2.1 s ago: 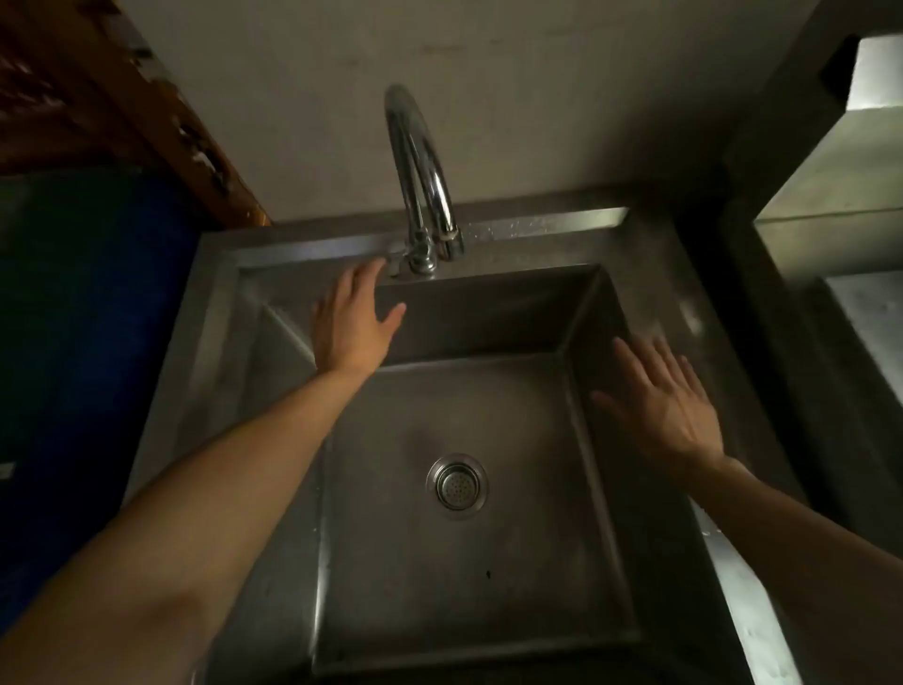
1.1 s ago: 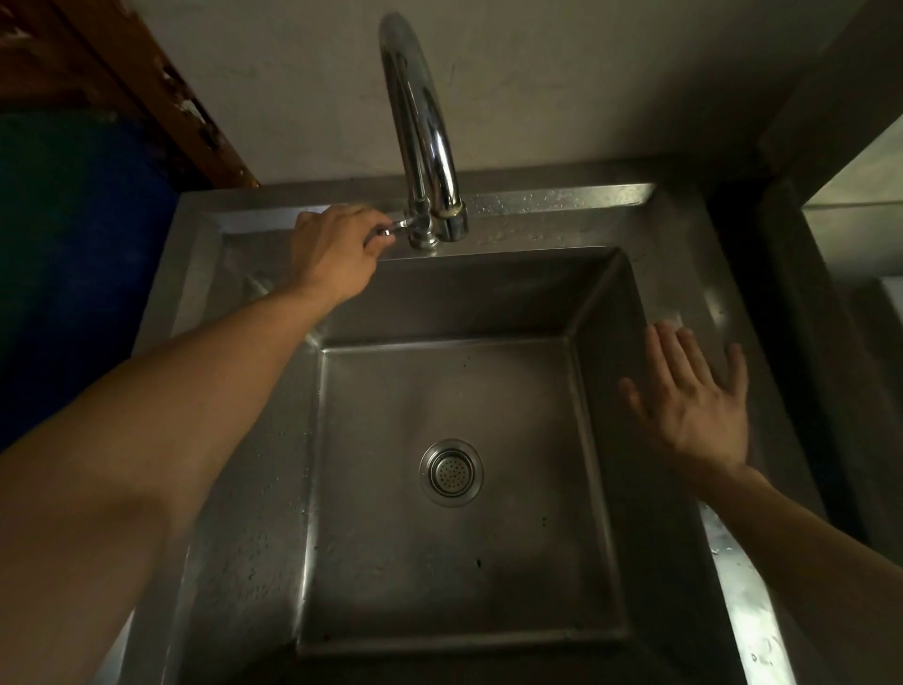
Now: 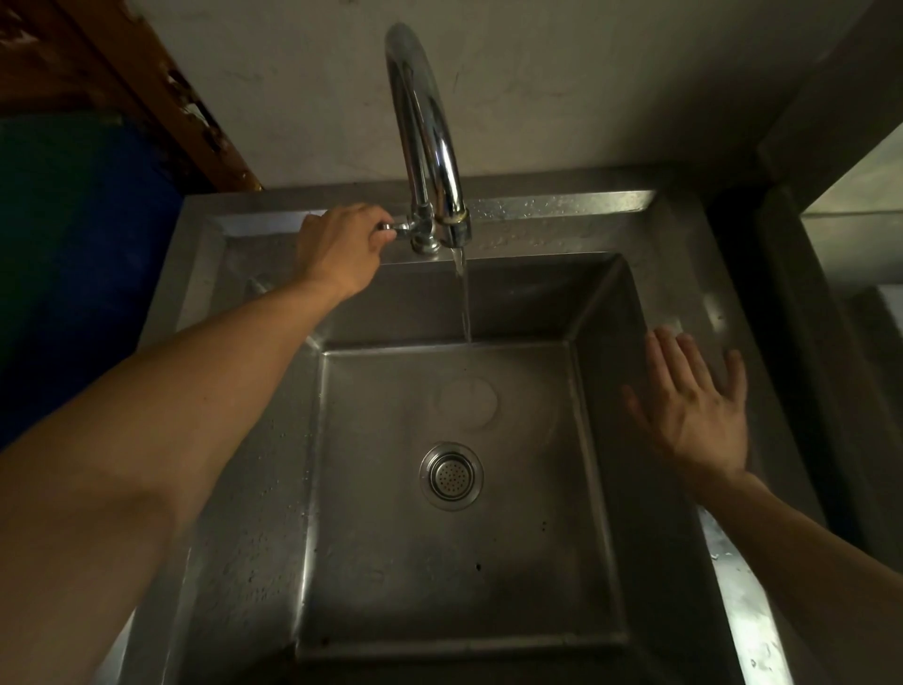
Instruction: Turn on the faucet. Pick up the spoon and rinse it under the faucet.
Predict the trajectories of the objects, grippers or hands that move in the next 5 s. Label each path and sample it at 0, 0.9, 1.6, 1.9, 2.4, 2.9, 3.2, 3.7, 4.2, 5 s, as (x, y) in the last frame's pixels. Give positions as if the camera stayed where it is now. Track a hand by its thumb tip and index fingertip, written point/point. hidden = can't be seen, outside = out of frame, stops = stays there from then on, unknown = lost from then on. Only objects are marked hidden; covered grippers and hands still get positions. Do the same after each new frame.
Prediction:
twisted metal bar spoon with fork end: hidden hidden hidden outside outside outside outside outside (427, 298) (416, 393)
left hand: (389, 226)/(388, 223) outside unknown
right hand: (626, 388)/(658, 334) outside unknown

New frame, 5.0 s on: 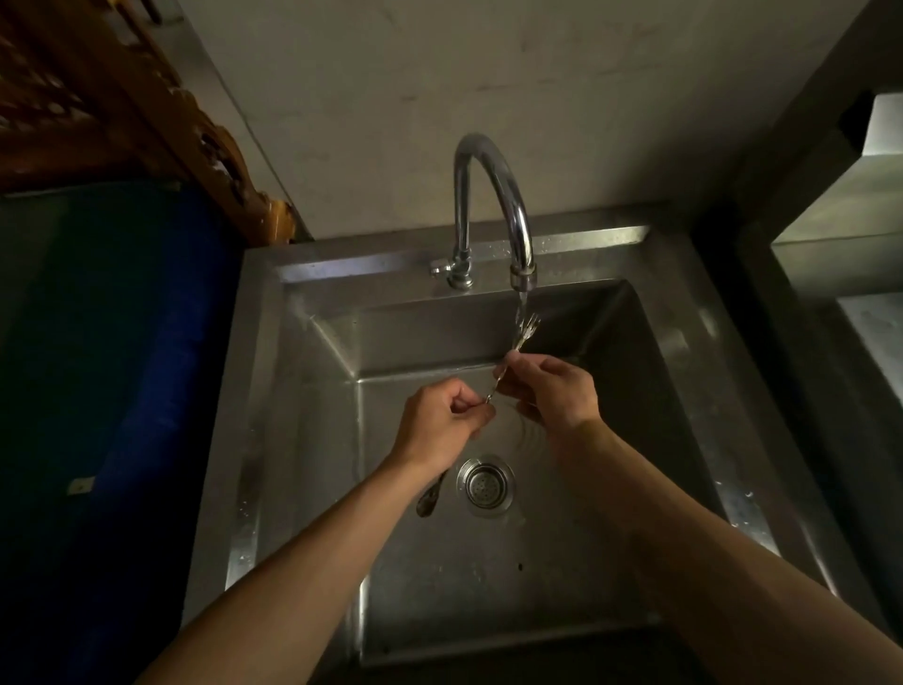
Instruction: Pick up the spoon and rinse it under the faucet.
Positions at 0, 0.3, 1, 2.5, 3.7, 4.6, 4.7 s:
twisted metal bar spoon with fork end: (485, 405) (485, 385) (485, 398) (483, 398) (491, 384) (483, 371) (494, 350)
left hand: (492, 410)/(483, 412) (491, 391)/(484, 394) (503, 406)/(483, 400) (492, 409)/(485, 419) (497, 394)/(489, 403) (482, 381)/(477, 391) (493, 361)/(489, 372)
right hand: (510, 353)/(505, 363) (511, 331)/(503, 344) (509, 332)/(504, 343) (507, 323)/(500, 321) (521, 295)/(500, 304) (493, 353)/(489, 333) (500, 332)/(496, 318)

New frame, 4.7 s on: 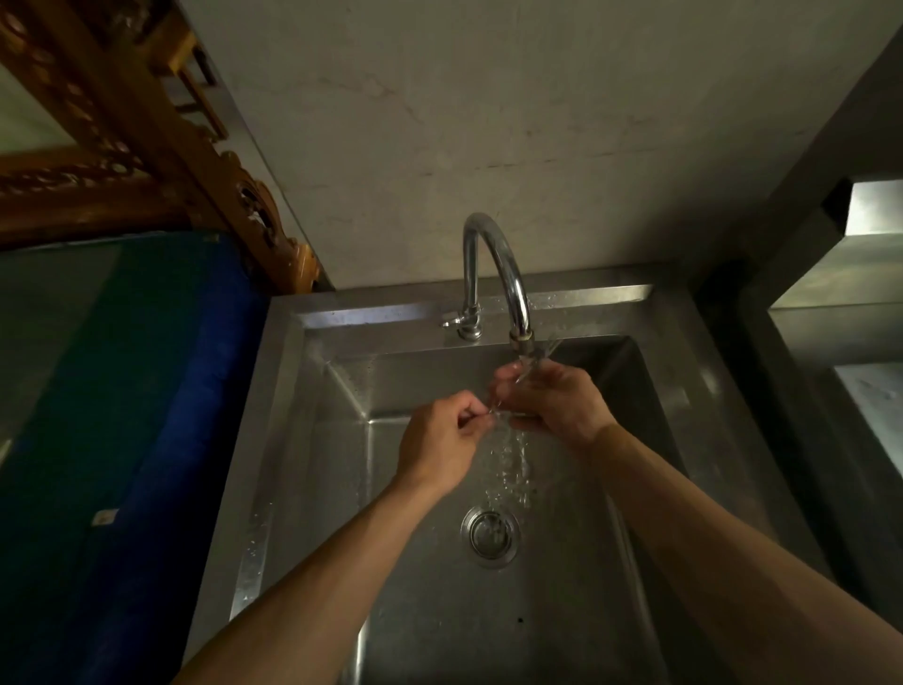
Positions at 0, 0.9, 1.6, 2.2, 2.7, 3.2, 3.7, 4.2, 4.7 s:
twisted metal bar spoon with fork end: (494, 407) (477, 429) (489, 438) (507, 429) (502, 433) (496, 446) (493, 452) (494, 463) (485, 462)
left hand: (493, 416)/(489, 428) (487, 455)/(494, 464) (493, 445)/(480, 441) (510, 432)/(509, 446) (504, 438)/(499, 449) (510, 448)/(492, 454) (506, 459)/(488, 463) (507, 476)/(489, 477) (493, 472)/(480, 485)
right hand: (500, 390)/(497, 376) (512, 416)/(502, 425) (491, 398)/(482, 402) (520, 371)/(506, 381) (508, 377)/(499, 388) (514, 369)/(498, 386) (507, 372)/(496, 391) (511, 371)/(499, 400) (504, 386)/(499, 387)

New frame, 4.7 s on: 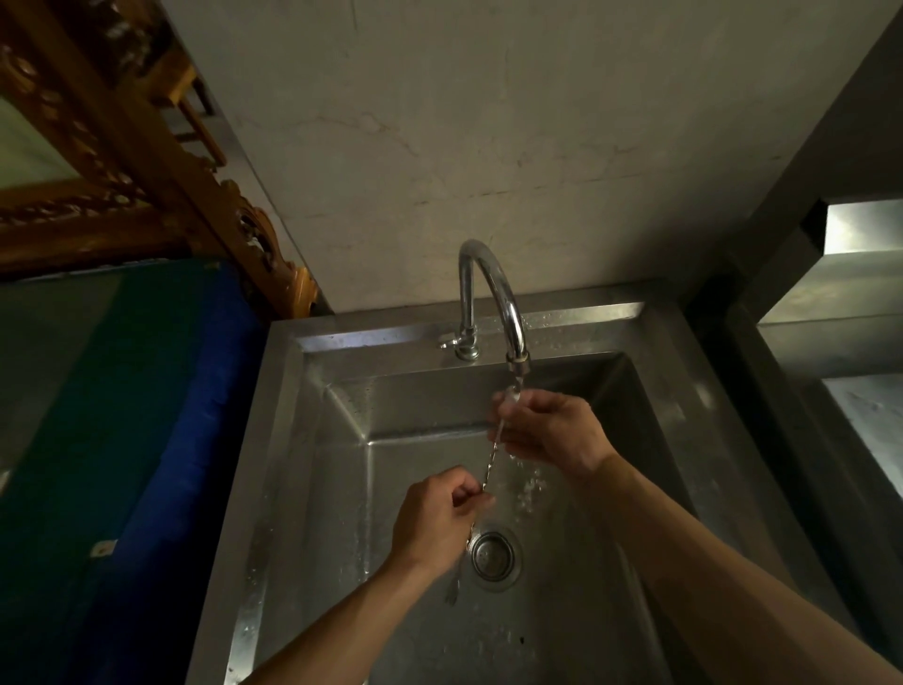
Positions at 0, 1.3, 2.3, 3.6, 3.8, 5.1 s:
twisted metal bar spoon with fork end: (485, 483) (499, 466) (524, 376) (531, 392) (521, 398) (475, 475)
left hand: (493, 493)/(481, 506) (499, 466)/(492, 489) (519, 400)/(523, 408) (495, 437)/(499, 444) (495, 433)/(491, 454) (448, 531)/(449, 534)
right hand: (502, 406)/(496, 407) (507, 386)/(503, 390) (525, 349)/(513, 359) (542, 364)/(545, 352) (510, 398)/(520, 379) (504, 399)/(502, 393)

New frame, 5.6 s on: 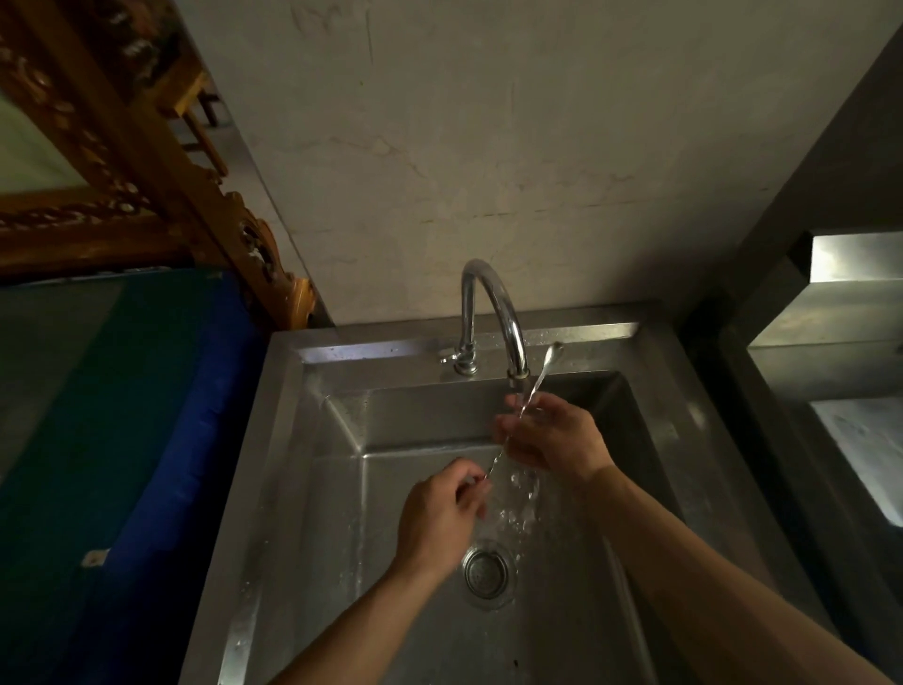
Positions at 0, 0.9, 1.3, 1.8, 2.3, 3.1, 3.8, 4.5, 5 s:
twisted metal bar spoon with fork end: (499, 452) (597, 357) (581, 355) (589, 351) (508, 432) (484, 477) (552, 374) (592, 369) (531, 527)
left hand: (491, 478)/(491, 484) (541, 412)/(533, 432) (513, 427)/(514, 430) (527, 414)/(525, 418) (452, 512)/(460, 517) (444, 559)/(447, 565) (500, 441)/(500, 454) (444, 418)/(449, 371) (481, 470)/(477, 452)
right hand: (504, 421)/(506, 408) (580, 355)/(580, 356) (562, 355)/(562, 354) (572, 348)/(570, 348) (544, 371)/(532, 381) (506, 403)/(496, 412) (510, 404)/(507, 412) (537, 398)/(531, 400) (550, 546)/(549, 550)

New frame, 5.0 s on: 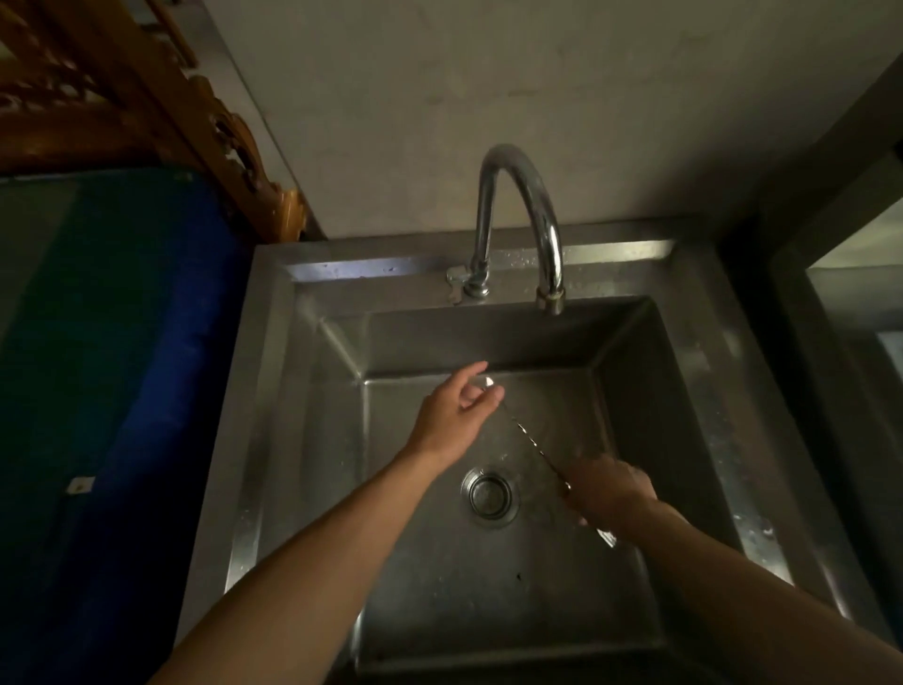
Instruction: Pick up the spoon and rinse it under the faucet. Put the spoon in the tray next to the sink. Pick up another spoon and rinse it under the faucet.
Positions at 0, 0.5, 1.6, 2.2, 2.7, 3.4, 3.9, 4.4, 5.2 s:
twisted metal bar spoon with fork end: (543, 455) (489, 549) (501, 550) hidden hidden hidden hidden (509, 557) (509, 557)
twisted metal bar spoon with fork end: hidden hidden hidden outside outside outside (742, 362) (519, 381) (556, 361)
left hand: (494, 397)/(490, 378) (440, 550)/(448, 551) (452, 528)/(451, 528) (801, 365)/(800, 342) outside outside (716, 350)/(713, 360) (456, 314)/(456, 313) (452, 280)/(460, 280)
right hand: (564, 474)/(561, 477) (539, 538)/(536, 540) (541, 520)/(542, 524) outside outside outside (747, 354)/(734, 348) (522, 381)/(520, 376) (551, 363)/(546, 358)

